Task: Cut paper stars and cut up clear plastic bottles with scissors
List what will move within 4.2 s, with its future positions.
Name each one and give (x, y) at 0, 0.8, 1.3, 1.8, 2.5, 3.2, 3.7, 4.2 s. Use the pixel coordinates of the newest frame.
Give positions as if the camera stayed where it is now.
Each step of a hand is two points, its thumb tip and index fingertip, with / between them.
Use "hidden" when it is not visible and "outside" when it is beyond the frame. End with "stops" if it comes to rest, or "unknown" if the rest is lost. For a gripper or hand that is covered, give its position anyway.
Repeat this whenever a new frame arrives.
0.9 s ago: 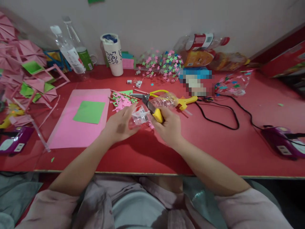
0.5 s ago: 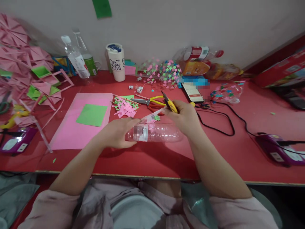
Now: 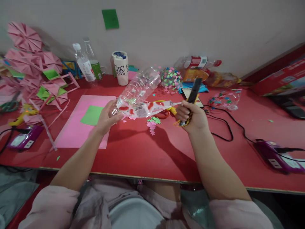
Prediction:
clear plastic bottle: (137, 92) (138, 99) (121, 93) (126, 98) (134, 105) (131, 121) (130, 120) (126, 121)
yellow and black utility knife: (192, 101) (165, 108) (157, 116) (165, 115) (160, 119) (165, 110) (145, 122) (145, 131)
red and white bottle label: (149, 109) (139, 129) (127, 114) (127, 112) (128, 110) (111, 111) stops
left hand: (124, 112)/(121, 103) (113, 111)/(129, 115) (114, 103)/(117, 104) unknown
right hand: (181, 102)/(188, 108) (154, 114)/(157, 117) (151, 122)/(152, 123) (157, 113)/(158, 115) (153, 115)/(156, 118) (163, 107)/(163, 107) (146, 128)/(147, 122) (145, 131)/(148, 135)

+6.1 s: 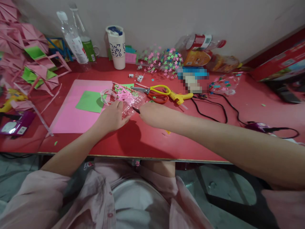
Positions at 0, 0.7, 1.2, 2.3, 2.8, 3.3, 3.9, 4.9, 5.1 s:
clear plastic bottle: (129, 105) (128, 104) (126, 103) (132, 107) (129, 109) (132, 105) (129, 103) (121, 103) (122, 101)
yellow and black utility knife: (138, 111) (135, 110) hidden hidden hidden (151, 121) (138, 117) (134, 113) (136, 114)
left hand: (130, 115)/(124, 106) (128, 113)/(122, 105) (128, 114)/(121, 104) (130, 118)/(125, 101) (131, 117)/(126, 102) (130, 116)/(125, 101) (128, 114)/(122, 100) (121, 107)/(116, 100) (123, 111)/(116, 99)
right hand: (144, 113)/(141, 117) (138, 116)/(136, 118) unknown

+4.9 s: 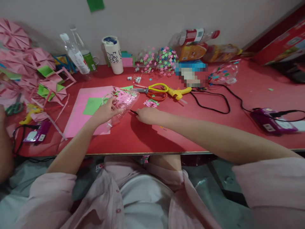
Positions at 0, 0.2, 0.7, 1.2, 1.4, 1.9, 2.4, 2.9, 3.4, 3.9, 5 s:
clear plastic bottle: (122, 105) (123, 104) (128, 108) (128, 110) (129, 112) (128, 110) (130, 111) (131, 112) (131, 110) (132, 110) (128, 110)
yellow and black utility knife: (135, 113) (137, 114) (138, 117) (142, 112) (141, 109) (140, 108) (142, 107) (144, 106) (151, 116) (156, 108) (142, 116)
left hand: (122, 109)/(118, 103) (125, 112)/(118, 102) (128, 119)/(124, 110) (129, 120)/(126, 105) (131, 120)/(128, 106) (129, 116)/(126, 108) (132, 118)/(128, 109) (132, 120)/(131, 106) (131, 120)/(131, 105) (131, 122)/(133, 107) (129, 117)/(128, 103)
right hand: (137, 116)/(138, 115) (137, 115)/(139, 115) (141, 119)/(142, 121) (139, 112)/(139, 109) (138, 110)/(138, 107) (137, 109)/(137, 108) (134, 105)/(138, 108) (134, 107)/(140, 111) (144, 114)/(149, 119) (146, 112)/(151, 114) (139, 118)/(142, 119)

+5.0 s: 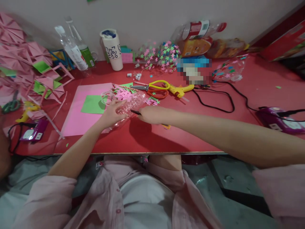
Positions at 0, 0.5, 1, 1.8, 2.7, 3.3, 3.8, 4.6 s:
clear plastic bottle: (128, 108) (128, 108) (130, 108) (122, 104) (124, 102) (122, 102) (121, 103) (121, 105)
yellow and black utility knife: (142, 114) (143, 115) (149, 118) (138, 111) (137, 112) (137, 111) (138, 110) (141, 113)
left hand: (128, 115)/(127, 101) (128, 115)/(128, 101) (130, 116)/(129, 100) (125, 109)/(123, 96) (126, 110)/(122, 95) (122, 105)/(120, 98) (125, 109)/(119, 97) (124, 109)/(122, 96)
right hand: (139, 116)/(142, 118) (140, 118)/(146, 121) (142, 119)/(147, 123) (137, 113)/(140, 115) (138, 115)/(140, 120) (137, 112)/(139, 112) (136, 113)/(139, 111) (136, 111)/(139, 114)

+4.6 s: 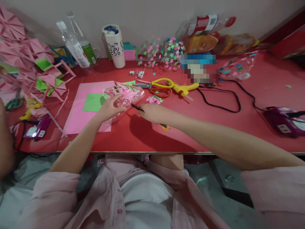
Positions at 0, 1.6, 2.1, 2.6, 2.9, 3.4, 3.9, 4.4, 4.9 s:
clear plastic bottle: (124, 104) (126, 102) (125, 102) (125, 100) (126, 100) (124, 98) (119, 98) (119, 96) (126, 100)
yellow and black utility knife: (144, 112) (135, 109) (137, 110) (139, 107) (139, 109) (139, 108) (133, 103) (135, 100) (142, 93)
left hand: (126, 108)/(125, 94) (127, 107)/(126, 94) (128, 107)/(127, 93) (126, 111)/(119, 96) (124, 110)/(120, 98) (125, 112)/(118, 94) (122, 111)/(117, 97) (122, 108)/(120, 99) (120, 110)/(129, 105)
right hand: (139, 109)/(142, 112) (142, 114)/(141, 117) (137, 111)/(139, 110) (137, 109)/(139, 113) (136, 109)/(138, 111) (133, 107)/(136, 106) (132, 104)/(135, 101) (134, 101)/(138, 98) (141, 95)/(143, 92)

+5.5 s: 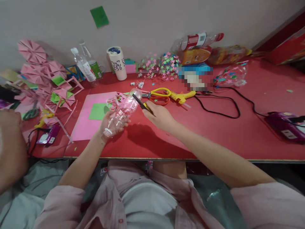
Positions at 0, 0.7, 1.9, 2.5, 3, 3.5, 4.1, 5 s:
clear plastic bottle: (122, 113) (126, 86) (128, 94) (129, 95) (127, 90) (124, 82) (127, 83) (127, 89)
yellow and black utility knife: (145, 106) (164, 97) (151, 85) (154, 84) stops
scissors with yellow and red handles: (153, 95) (153, 95) (153, 95) (154, 96) (159, 95) (173, 88) (157, 109) (156, 110)
left hand: (116, 110)/(128, 115) (121, 93)/(130, 92) (127, 101)/(130, 97) (126, 102)/(129, 97) (126, 100)/(128, 96) (125, 101)/(116, 88) (123, 100)/(110, 87) (124, 102)/(115, 88)
right hand: (143, 109)/(143, 110) (160, 92)/(160, 102) (158, 87)/(154, 82) (160, 99)/(157, 97) (164, 97)/(162, 96) (161, 92)/(166, 97) (148, 113)/(158, 116) (148, 113)/(160, 118)

